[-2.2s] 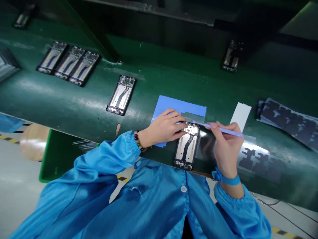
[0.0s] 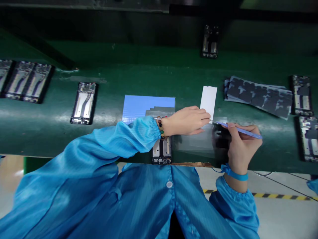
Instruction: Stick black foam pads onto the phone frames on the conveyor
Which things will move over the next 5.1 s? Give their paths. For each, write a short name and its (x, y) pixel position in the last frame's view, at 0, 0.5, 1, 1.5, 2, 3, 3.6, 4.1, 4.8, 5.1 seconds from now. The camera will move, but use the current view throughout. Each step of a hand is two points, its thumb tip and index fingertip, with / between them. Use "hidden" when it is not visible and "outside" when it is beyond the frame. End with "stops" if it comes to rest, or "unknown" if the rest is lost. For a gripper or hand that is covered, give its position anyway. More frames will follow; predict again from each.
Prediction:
purple tweezers: (238, 130) (241, 129) (183, 167) (178, 166) (219, 154) (198, 137) (185, 137) (184, 139) (183, 140) (204, 135)
black foam pad: (220, 139) (220, 139) (220, 139) (220, 139) (220, 139) (175, 132) (161, 132) (159, 132) stops
left hand: (203, 130)/(207, 122) (204, 130)/(208, 122) (152, 167)/(154, 166) (154, 167)/(158, 167) (169, 176)/(166, 167) (159, 129)/(159, 121) (160, 130)/(160, 121) (159, 130)/(160, 121) (159, 131)/(162, 124) (160, 141)/(168, 129)
right hand: (229, 122)/(238, 130) (233, 122)/(243, 130) (174, 164)/(183, 170) (169, 162)/(178, 167) (208, 150)/(218, 154) (190, 132)/(201, 139) (177, 131)/(187, 138) (177, 132)/(187, 142) (174, 132)/(182, 142) (195, 128)/(205, 136)

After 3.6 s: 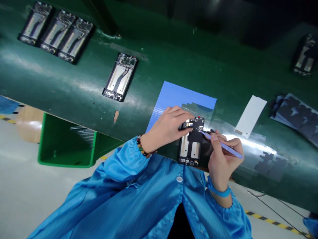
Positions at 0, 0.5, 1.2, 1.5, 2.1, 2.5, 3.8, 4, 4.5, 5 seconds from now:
purple tweezers: (222, 145) (221, 147) (219, 147) (246, 150) (253, 149) (251, 147) (219, 115) (216, 113) (219, 139) (216, 140)
black and silver phone frame: (191, 141) (191, 141) (191, 141) (192, 140) (219, 39) (232, 37) stops
black and silver phone frame: (120, 77) (120, 77) (120, 77) (120, 77) (120, 77) (120, 77) (188, 145) (188, 145) (191, 145) (191, 145)
black foam pad: (196, 131) (195, 131) (194, 131) (194, 131) (221, 32) (235, 31) stops
left hand: (191, 128)/(193, 119) (189, 128)/(194, 119) (189, 128)/(194, 123) (187, 139)/(199, 129) (201, 51)/(217, 45) (170, 61)/(165, 33) (192, 133)/(197, 124) (192, 133)/(197, 124) (191, 132)/(194, 122) (188, 134)/(194, 130)
right hand: (214, 135)/(223, 146) (214, 137)/(222, 150) (211, 136)/(216, 148) (238, 139)/(245, 151) (247, 139)/(253, 149) (245, 139)/(252, 146) (211, 109)/(218, 115) (211, 108)/(219, 115) (210, 133)/(218, 141) (207, 134)/(215, 141)

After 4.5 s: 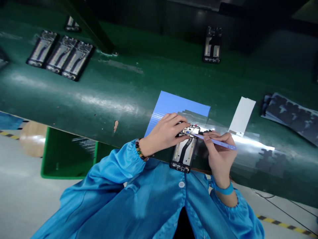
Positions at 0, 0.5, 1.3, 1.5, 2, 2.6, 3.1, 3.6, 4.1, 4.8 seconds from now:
purple tweezers: (214, 141) (212, 142) (273, 151) (271, 150) (216, 166) (202, 176) (256, 160) (298, 181) (280, 169) (218, 148)
black foam pad: (265, 160) (265, 160) (265, 160) (265, 160) (265, 160) (265, 160) (265, 160) (256, 159) (238, 143) (190, 137)
left hand: (187, 135)/(190, 126) (185, 138)/(190, 133) (229, 150)/(231, 137) (230, 150)/(233, 138) (174, 170)/(180, 154) (175, 167)/(175, 167) (184, 169)/(187, 162) (236, 180)/(242, 163) (204, 145)/(216, 135) (185, 132)/(191, 125)
right hand: (205, 135)/(214, 142) (202, 137)/(210, 143) (264, 141)/(272, 150) (265, 141)/(273, 151) (206, 159)/(216, 168) (192, 169)/(201, 178) (243, 152)/(252, 162) (284, 169)/(300, 181) (271, 160)/(281, 169) (210, 140)/(219, 149)

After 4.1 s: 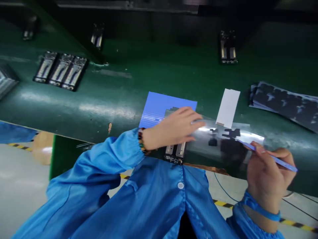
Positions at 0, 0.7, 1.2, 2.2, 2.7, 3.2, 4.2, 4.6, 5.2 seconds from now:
purple tweezers: (268, 156) (204, 140) (204, 139) hidden hidden (239, 124) (195, 112) (209, 133) (203, 134)
black and silver phone frame: (176, 146) (176, 146) (176, 146) (179, 58) (207, 47) stops
black and silver phone frame: (97, 37) (97, 37) (97, 37) (97, 37) (103, 30) (133, 66) (177, 143) stops
black foam pad: (226, 135) (182, 133) (184, 133) (180, 53) (209, 43) stops
left hand: (194, 140)/(204, 128) (175, 129)/(179, 121) (175, 129)/(181, 122) (162, 65)/(180, 59) (124, 39)/(115, 34) (147, 51)/(151, 60) (180, 134)/(185, 122) (179, 131)/(183, 122) (177, 131)/(179, 130)
right hand: (258, 148)/(270, 157) (196, 134)/(206, 142) (196, 133)/(206, 141) unknown

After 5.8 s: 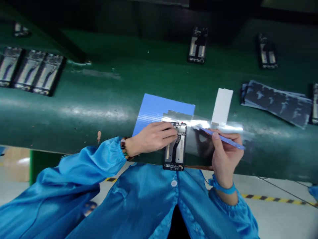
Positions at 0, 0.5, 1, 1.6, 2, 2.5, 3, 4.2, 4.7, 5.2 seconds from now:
purple tweezers: (222, 138) (285, 164) (293, 164) (224, 145) (223, 147) (207, 143) (205, 142) (257, 139) (249, 134) (248, 133)
black foam pad: (247, 147) (248, 147) (249, 142) (194, 136) (192, 136) (177, 137) (176, 137) hidden (179, 141) (179, 141)
left hand: (176, 138)/(177, 139) (236, 172)/(242, 155) (216, 154)/(220, 143) (178, 135)/(184, 129) (177, 135)/(183, 128) (173, 133)/(182, 123) (174, 133)/(181, 124) (189, 134)/(197, 131) (207, 130)/(214, 128) (207, 130)/(216, 128)
right hand: (216, 135)/(224, 138) (274, 155)/(287, 165) (280, 153)/(291, 165) (216, 140)/(226, 147) (215, 141)/(225, 150) (198, 137)/(207, 145) (196, 137)/(205, 144) (248, 131)/(254, 138) (239, 127)/(250, 135) (238, 128)/(248, 136)

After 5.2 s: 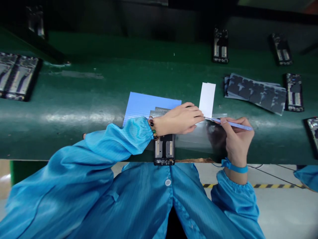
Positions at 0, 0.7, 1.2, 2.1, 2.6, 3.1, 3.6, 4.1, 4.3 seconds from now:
purple tweezers: (231, 123) (206, 156) (183, 171) (288, 131) (256, 100) (252, 100) (255, 99) stops
black and silver phone frame: (164, 143) (164, 143) (164, 143) (159, 149) (159, 44) (166, 32) stops
black and silver phone frame: (36, 21) (36, 21) (36, 21) (36, 21) (36, 21) (36, 21) (36, 21) (67, 14) (56, 11)
black foam pad: (165, 137) (165, 137) (165, 137) (163, 133) (160, 39) (167, 28) stops
left hand: (195, 124)/(203, 121) (168, 149)/(170, 146) (156, 163)/(157, 166) (144, 154)/(149, 155) (148, 60)/(145, 55) unknown
right hand: (222, 119)/(232, 126) (198, 152)/(208, 160) (175, 166)/(184, 172) (287, 122)/(270, 115) (238, 101)/(244, 94) (242, 100)/(242, 97) (244, 98)/(242, 98) (246, 98)/(244, 96) (247, 98)/(244, 98)

